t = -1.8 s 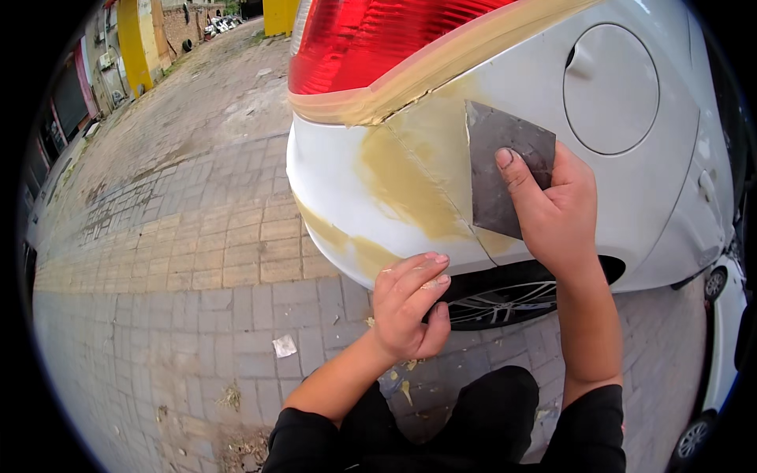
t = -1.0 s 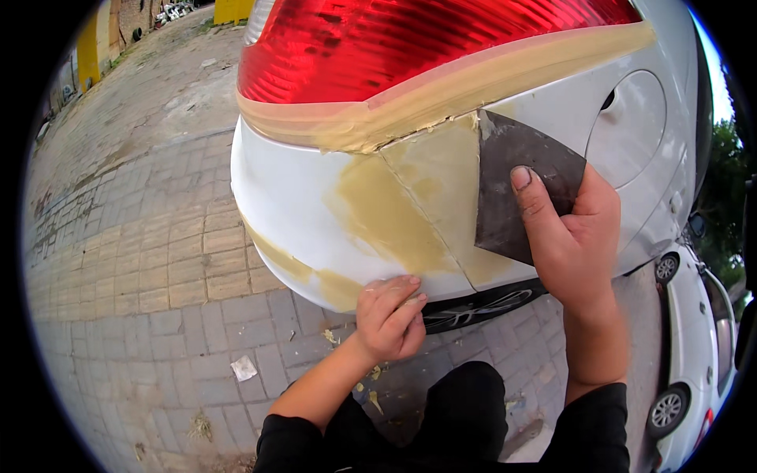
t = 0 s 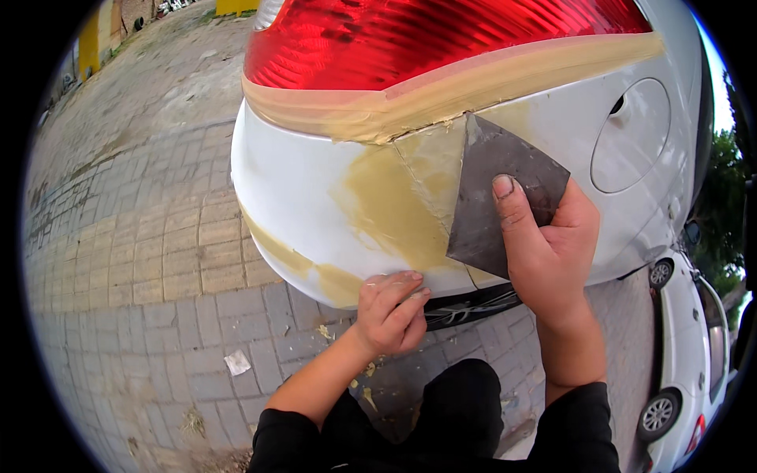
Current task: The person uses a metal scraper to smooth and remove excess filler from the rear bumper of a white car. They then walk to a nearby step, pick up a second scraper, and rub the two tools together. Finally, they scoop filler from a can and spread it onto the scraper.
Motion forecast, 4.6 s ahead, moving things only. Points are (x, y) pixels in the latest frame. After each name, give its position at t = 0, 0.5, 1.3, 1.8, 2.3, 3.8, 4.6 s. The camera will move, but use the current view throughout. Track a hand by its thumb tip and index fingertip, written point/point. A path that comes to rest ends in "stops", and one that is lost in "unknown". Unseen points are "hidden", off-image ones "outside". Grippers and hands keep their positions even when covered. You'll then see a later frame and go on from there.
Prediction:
dark flat metal scraper: (503, 195) (478, 201) (467, 202) (465, 199) (457, 196) (497, 206) (490, 207)
left hand: (413, 304)/(425, 294) (414, 308)/(426, 293) (415, 307)/(427, 293) (413, 304)/(428, 293) (416, 302)/(428, 287) (396, 284)/(375, 248) (389, 283)/(358, 254)
right hand: (498, 183)/(499, 184) (477, 194)/(481, 193) (460, 204)/(463, 198) (456, 201)/(462, 192) (457, 195)/(476, 202) (492, 205)/(499, 200) (484, 201)/(485, 189)

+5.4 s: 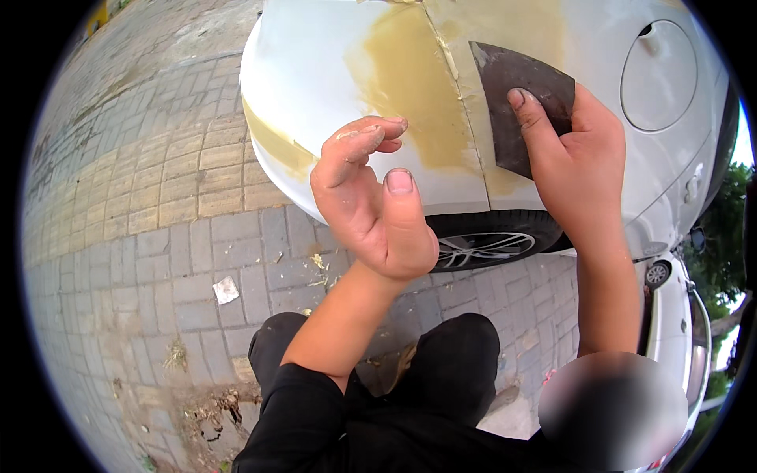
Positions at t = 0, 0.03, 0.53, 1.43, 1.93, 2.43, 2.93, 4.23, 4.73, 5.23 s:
dark flat metal scraper: (522, 106) (523, 106) (519, 118) (506, 122) (506, 132) (494, 141) (430, 245) (456, 259) (527, 101) (524, 117)
left hand: (395, 173)/(367, 128) (392, 173)/(364, 126) (384, 180)/(356, 125) (368, 140)/(331, 86) (355, 123)/(312, 88) (365, 113)/(318, 74) (426, 102)/(396, 75) (379, 164)/(383, 124) (410, 168)/(396, 137) (380, 163)/(361, 136)
right hand: (513, 93)/(520, 101) (512, 94)/(520, 101) (510, 107)/(514, 108) (500, 114)/(518, 132) (499, 126)/(514, 140) (492, 136)/(502, 147) (429, 250)/(431, 248) (449, 266)/(444, 250) (515, 96)/(518, 101) (514, 113)/(522, 111)

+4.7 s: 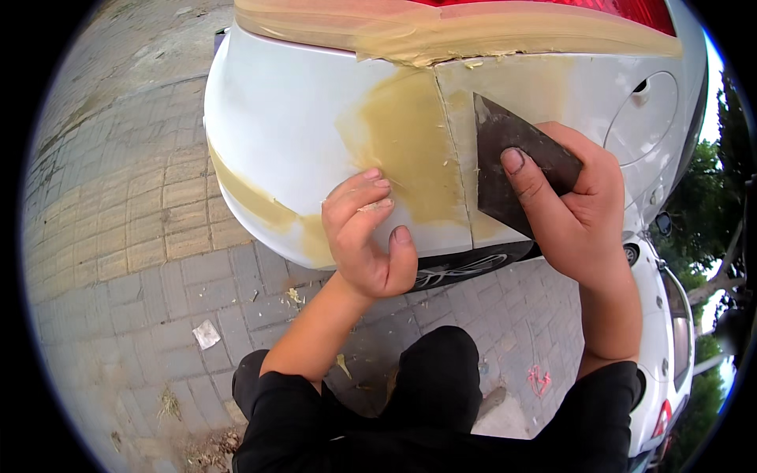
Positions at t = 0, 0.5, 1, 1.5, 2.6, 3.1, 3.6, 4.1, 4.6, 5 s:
dark flat metal scraper: (520, 166) (514, 177) (510, 177) (510, 168) (519, 202) (508, 196) (501, 183) (507, 194) (482, 184) (495, 197)
left hand: (398, 227)/(386, 201) (369, 225)/(351, 204) (369, 233)/(343, 204) (353, 236)/(323, 201) (350, 210)/(335, 184) (351, 214)/(334, 186) (482, 259)/(466, 201) (472, 273)/(453, 217) (492, 259)/(455, 220) (481, 252)/(452, 213)
right hand: (510, 162)/(510, 164) (504, 173)/(511, 170) (503, 170)/(507, 172) (492, 153)/(502, 163) (509, 193)/(518, 196) (495, 192)/(499, 190) (490, 181)/(497, 182) (497, 187)/(505, 185) (480, 177)/(488, 175) (486, 187)/(500, 186)

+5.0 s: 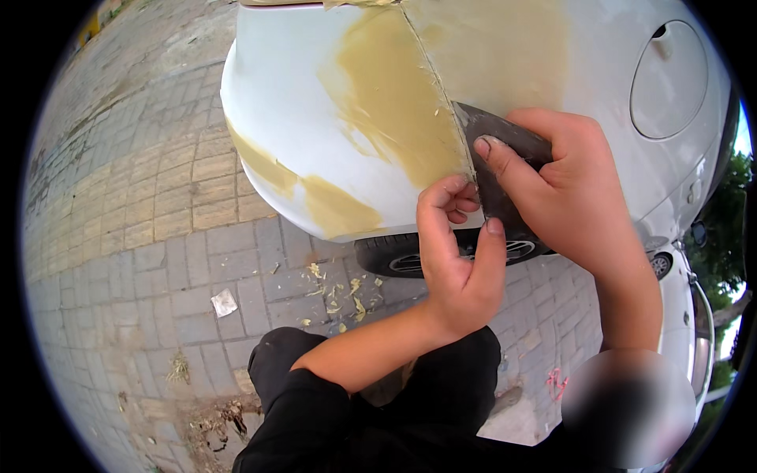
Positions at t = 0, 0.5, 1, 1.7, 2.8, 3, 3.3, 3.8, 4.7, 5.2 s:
dark flat metal scraper: (504, 160) (512, 165) (509, 172) (493, 261) (407, 91) (404, 89) (415, 121) (465, 237) (416, 351) (410, 352)
left hand: (491, 225)/(459, 179) (478, 226)/(454, 176) (488, 231)/(465, 182) (386, 168)/(353, 112) (434, 130)/(433, 109) (424, 106)/(415, 140) (430, 140)/(409, 177) (472, 259)/(456, 271) (435, 253)/(475, 219) (496, 231)/(547, 175)
right hand: (492, 147)/(510, 147) (502, 147)/(523, 157) (494, 148)/(519, 165) (480, 256)/(490, 259) (412, 169)/(425, 76) (410, 169)/(422, 75) (419, 211)/(429, 147) (454, 287)/(466, 248) (419, 353)/(424, 355) (401, 342)/(410, 343)

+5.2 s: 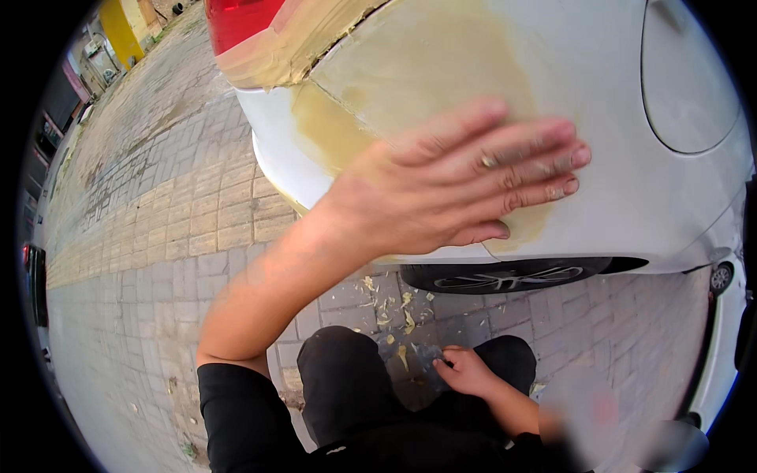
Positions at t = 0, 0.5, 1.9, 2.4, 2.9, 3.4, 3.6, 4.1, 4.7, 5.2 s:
dark flat metal scraper: (441, 371) (433, 357) (437, 358) (436, 330) (421, 320) (411, 334) (422, 330) (416, 340) (465, 448) (298, 459)
left hand: (503, 271)/(557, 211) (514, 279)/(540, 240) (494, 245)/(471, 153) (492, 207)/(408, 107) (454, 179)/(387, 89) (566, 202)/(544, 85) (451, 184)/(339, 109) (346, 185)/(259, 130) (462, 311)/(395, 267) outside/(257, 467)
right hand: (433, 361)/(443, 363) (430, 357)/(442, 360) (430, 355)/(444, 357) (429, 327)/(438, 328) (417, 318)/(428, 318) (411, 326)/(417, 324) (420, 332)/(426, 331) (420, 343)/(430, 341) (481, 445)/(480, 437) (285, 463)/(293, 431)

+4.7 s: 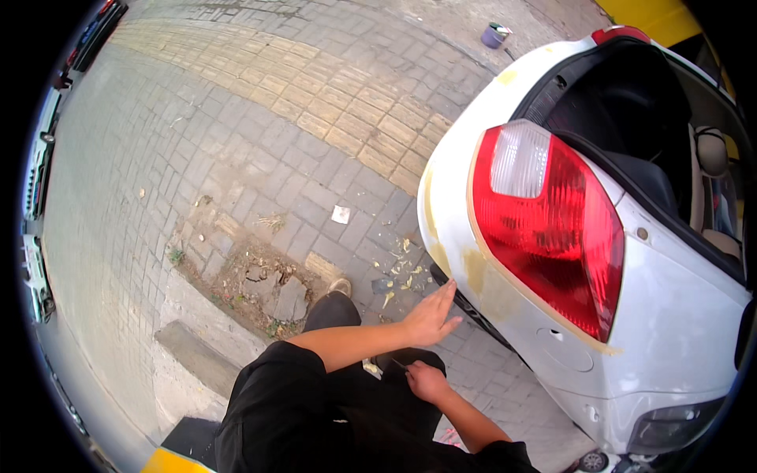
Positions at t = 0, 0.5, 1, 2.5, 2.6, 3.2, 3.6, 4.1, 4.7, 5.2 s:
dark flat metal scraper: (399, 370) (366, 332) (350, 363) (279, 196) (281, 182) (249, 144) hidden hidden hidden hidden
left hand: (457, 320)/(449, 284) (331, 334)/(336, 326) (326, 365)/(326, 373) (257, 240)/(259, 237) (252, 230)/(256, 216) (169, 178)/(176, 189) (163, 70)/(158, 80) (154, 91)/(154, 100) (155, 139)/(164, 144) (190, 137)/(199, 151)
right hand: (407, 374)/(408, 371) (364, 332)/(373, 320) (343, 357)/(351, 342) (302, 156)/(291, 165) (302, 141)/(290, 148) (254, 156)/(256, 159) (199, 149)/(210, 156) (154, 203)/(156, 207) (153, 228)/(155, 236) (166, 199)/(177, 203)

